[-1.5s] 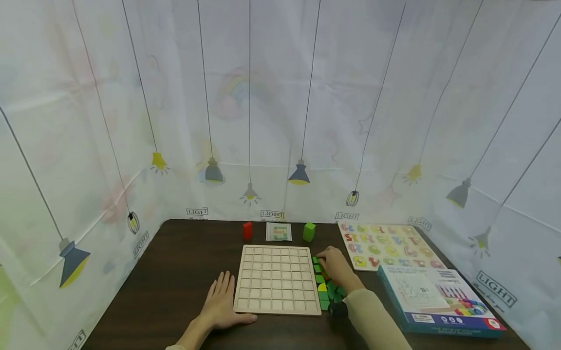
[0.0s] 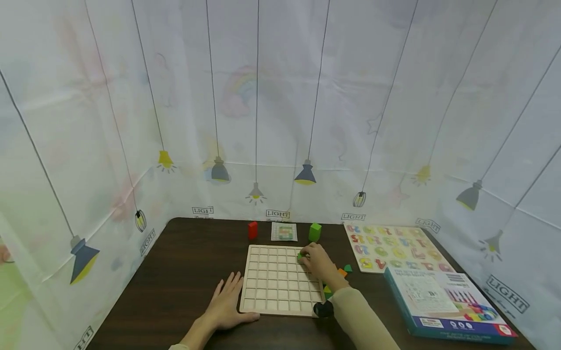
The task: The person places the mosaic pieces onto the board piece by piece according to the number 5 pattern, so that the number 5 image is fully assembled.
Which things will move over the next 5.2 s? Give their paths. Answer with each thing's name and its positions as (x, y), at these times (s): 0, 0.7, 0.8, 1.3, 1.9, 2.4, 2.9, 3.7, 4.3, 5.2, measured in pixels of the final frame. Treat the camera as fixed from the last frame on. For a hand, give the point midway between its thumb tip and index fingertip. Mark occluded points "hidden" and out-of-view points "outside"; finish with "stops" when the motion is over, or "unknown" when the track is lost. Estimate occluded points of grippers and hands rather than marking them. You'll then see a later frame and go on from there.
light green square tile: hidden hidden hidden hidden (333, 274) (333, 274) (335, 269) (307, 258) (292, 258) (292, 260)
right hand: (308, 254) (307, 255) (307, 255) (315, 247) (338, 260) (344, 269) (345, 263) (318, 253) (302, 252) (306, 251)

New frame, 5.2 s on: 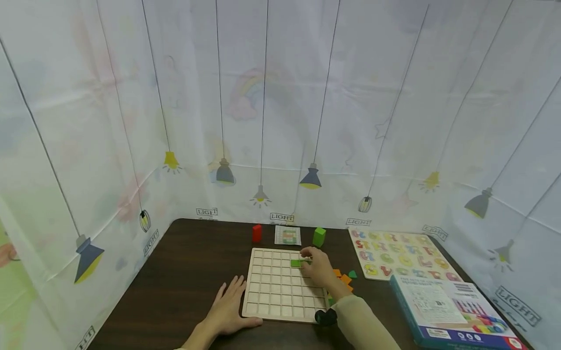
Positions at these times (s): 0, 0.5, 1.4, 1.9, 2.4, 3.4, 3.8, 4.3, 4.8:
light green square tile: (328, 275) (328, 275) (328, 273) (326, 263) (300, 260) (285, 262) stops
right hand: (310, 255) (330, 258) (336, 268) (334, 258) (308, 255) (293, 256) (301, 255) (300, 256) (330, 258)

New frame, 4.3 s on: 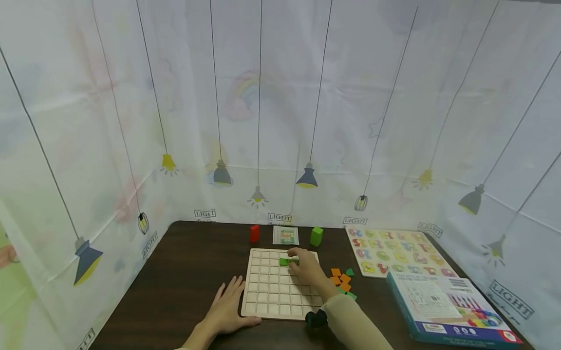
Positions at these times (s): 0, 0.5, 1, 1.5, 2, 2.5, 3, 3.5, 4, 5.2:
dark green quarter-circle tile: (350, 272) (350, 272) (350, 272) (350, 272) (342, 266) (302, 256) (275, 258) stops
right hand: (298, 255) (328, 256) (359, 265) (357, 264) (350, 259) (312, 252) (286, 253) (285, 255) (285, 256) (337, 260)

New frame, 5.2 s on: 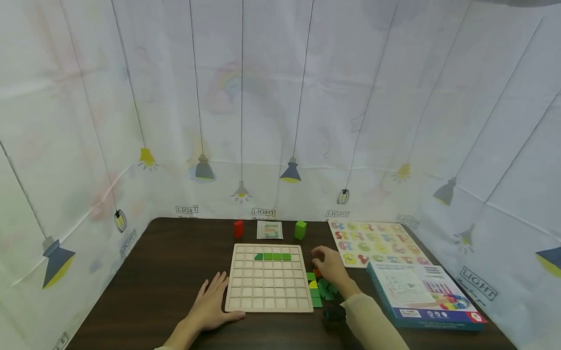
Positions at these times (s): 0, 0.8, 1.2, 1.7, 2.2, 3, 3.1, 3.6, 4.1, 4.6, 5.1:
orange square tile: (319, 264) (319, 264) (318, 265) (317, 263) (305, 256) (260, 261) stops
right hand: (321, 253) (327, 258) (326, 259) (326, 257) (314, 251) (271, 254) (268, 255) (267, 255) (269, 255) (280, 250) (318, 254)

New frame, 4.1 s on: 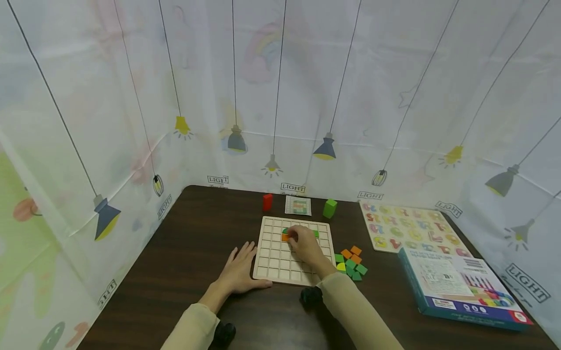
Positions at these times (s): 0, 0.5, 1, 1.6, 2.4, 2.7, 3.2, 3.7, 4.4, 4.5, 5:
orange square tile: (356, 251) (356, 251) (356, 251) (356, 251) (356, 251) (357, 252) (359, 251) (353, 245) (307, 245) (302, 246) (285, 249)
right hand: (297, 234) (309, 230) (348, 237) (367, 246) (369, 245) (367, 246) (367, 246) (361, 239) (317, 239) (312, 239) (296, 242)

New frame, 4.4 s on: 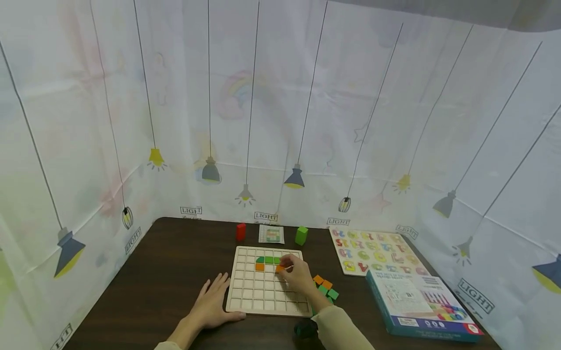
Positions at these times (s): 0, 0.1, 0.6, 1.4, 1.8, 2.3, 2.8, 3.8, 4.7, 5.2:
orange square tile: (280, 269) (275, 270) (258, 275) stops
orange square tile: (318, 279) (318, 279) (318, 279) (318, 279) (318, 279) (318, 279) (317, 277) (306, 269) (270, 275) (268, 275)
right hand: (290, 262) (285, 263) (270, 267) (281, 261) (309, 263) (327, 269) (327, 271) (313, 262) (279, 267) (277, 268)

